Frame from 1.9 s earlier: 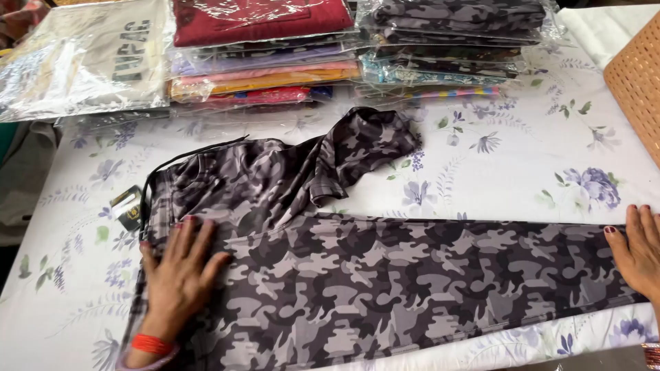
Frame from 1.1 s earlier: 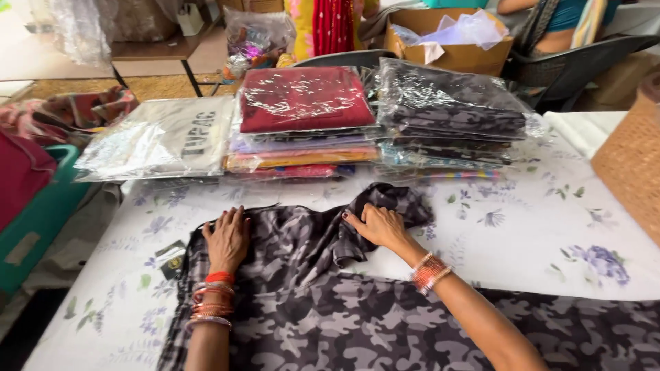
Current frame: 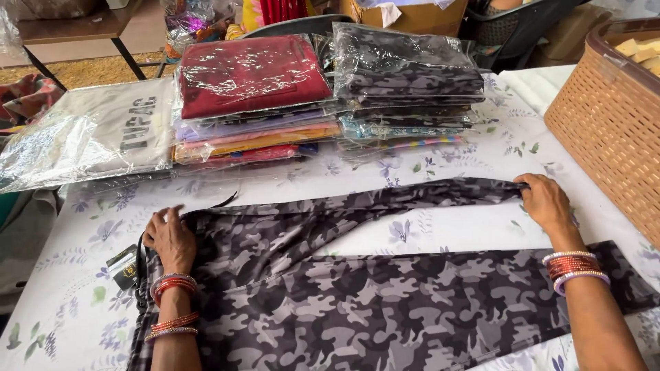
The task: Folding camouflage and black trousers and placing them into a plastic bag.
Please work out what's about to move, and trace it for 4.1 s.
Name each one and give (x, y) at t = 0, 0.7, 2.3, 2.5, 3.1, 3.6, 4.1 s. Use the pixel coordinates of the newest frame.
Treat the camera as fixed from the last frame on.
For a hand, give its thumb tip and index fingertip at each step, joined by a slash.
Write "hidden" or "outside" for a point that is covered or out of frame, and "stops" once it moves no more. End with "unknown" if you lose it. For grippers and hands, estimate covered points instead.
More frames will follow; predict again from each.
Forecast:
grey and black camouflage trousers: (335, 283) (336, 275) (324, 294) (333, 291) (333, 295) (334, 280) (338, 281)
left hand: (185, 224)/(182, 210) (344, 332)/(340, 280) (188, 295)/(156, 269) (318, 337)/(301, 286) outside (340, 356)/(328, 297) (178, 278)/(155, 258)
right hand: (524, 191)/(517, 180) (365, 335)/(353, 284) unknown

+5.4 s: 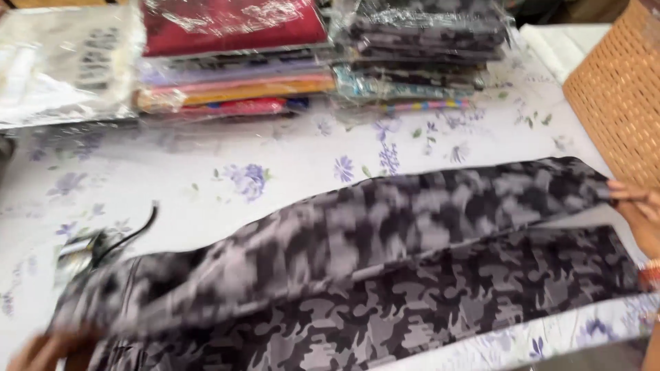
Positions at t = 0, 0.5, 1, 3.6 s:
grey and black camouflage trousers: (330, 263) (341, 291) (353, 288) (323, 263)
right hand: (617, 197)/(615, 202) (642, 270)/(644, 272) (653, 258)/(645, 253) unknown

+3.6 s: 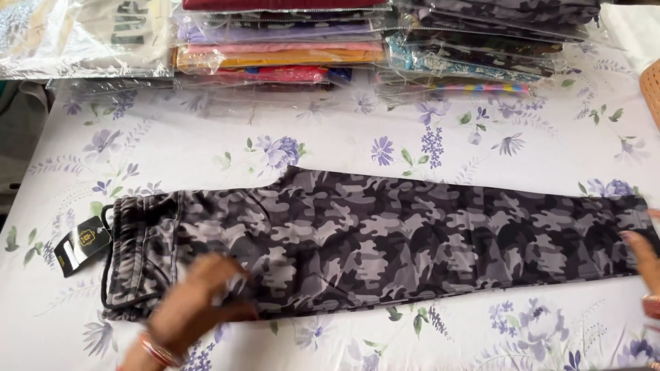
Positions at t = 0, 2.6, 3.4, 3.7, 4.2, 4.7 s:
grey and black camouflage trousers: (351, 242) (357, 233) (358, 243) (358, 244) (364, 251) (355, 250)
left hand: (246, 297)/(239, 264) (273, 217)/(251, 173) (265, 240)/(241, 200) (301, 182)/(287, 163) (294, 208)/(293, 201) (323, 221)/(315, 184)

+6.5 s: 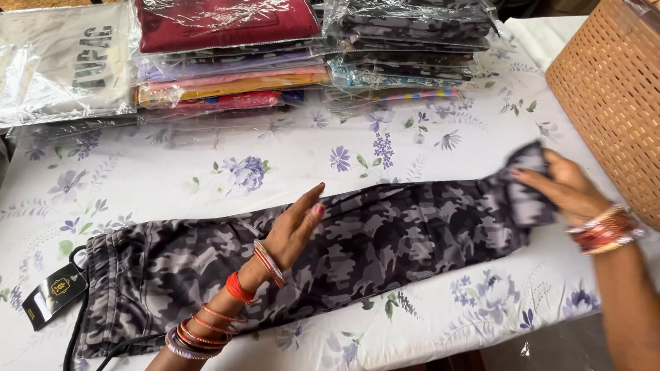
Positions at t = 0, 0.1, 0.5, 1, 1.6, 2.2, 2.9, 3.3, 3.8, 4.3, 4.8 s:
grey and black camouflage trousers: (330, 253) (320, 258) (274, 268) (265, 256) (264, 262) (336, 249) (335, 246) (336, 249) (339, 252) (331, 251) (341, 243)
left hand: (319, 210)/(320, 184) (305, 199)/(321, 189) (266, 210)/(275, 202) (211, 234)/(201, 207) (211, 262)/(193, 222) (295, 256)/(280, 219) (336, 224)/(318, 188) (319, 240)/(293, 200) (324, 302)/(295, 251) (338, 221)/(330, 194) (340, 230)/(347, 210)
right hand: (521, 178)/(518, 165) (465, 175)/(461, 162) (281, 233)/(272, 222) (392, 198)/(389, 180) (374, 218)/(390, 211) (452, 200)/(460, 186) (393, 216)/(399, 176) (441, 207)/(451, 171) (466, 252)/(472, 213) (451, 215)/(463, 213) (447, 187)/(436, 176)

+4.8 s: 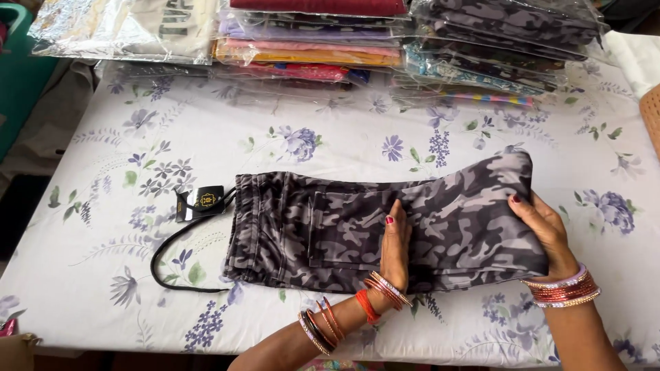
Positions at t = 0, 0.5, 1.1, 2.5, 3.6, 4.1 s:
grey and black camouflage trousers: (382, 232) (321, 223) (311, 224) (360, 210) (397, 199) (405, 202)
left hand: (386, 219)/(393, 200) (346, 282)/(373, 267) (345, 326)/(352, 330) (319, 233)/(298, 197) (309, 174)/(307, 176) (370, 198)/(365, 196)
right hand: (510, 201)/(499, 186) (279, 217)/(287, 182) (274, 220)/(271, 184) (409, 209)/(407, 164) (334, 252)/(329, 209) (336, 258)/(334, 222)

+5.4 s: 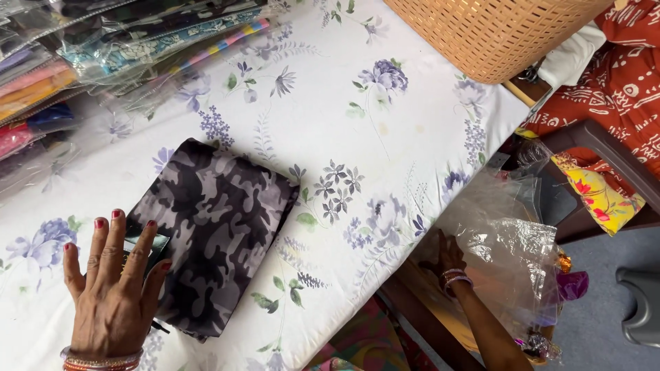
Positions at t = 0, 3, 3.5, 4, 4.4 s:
clear plastic bag: (500, 258) (493, 259) (490, 228) (592, 136) (304, 174)
right hand: (421, 263)/(441, 229) (465, 208)/(473, 180) (521, 153)/(516, 145) (606, 84)/(596, 75) (316, 153)/(310, 156)

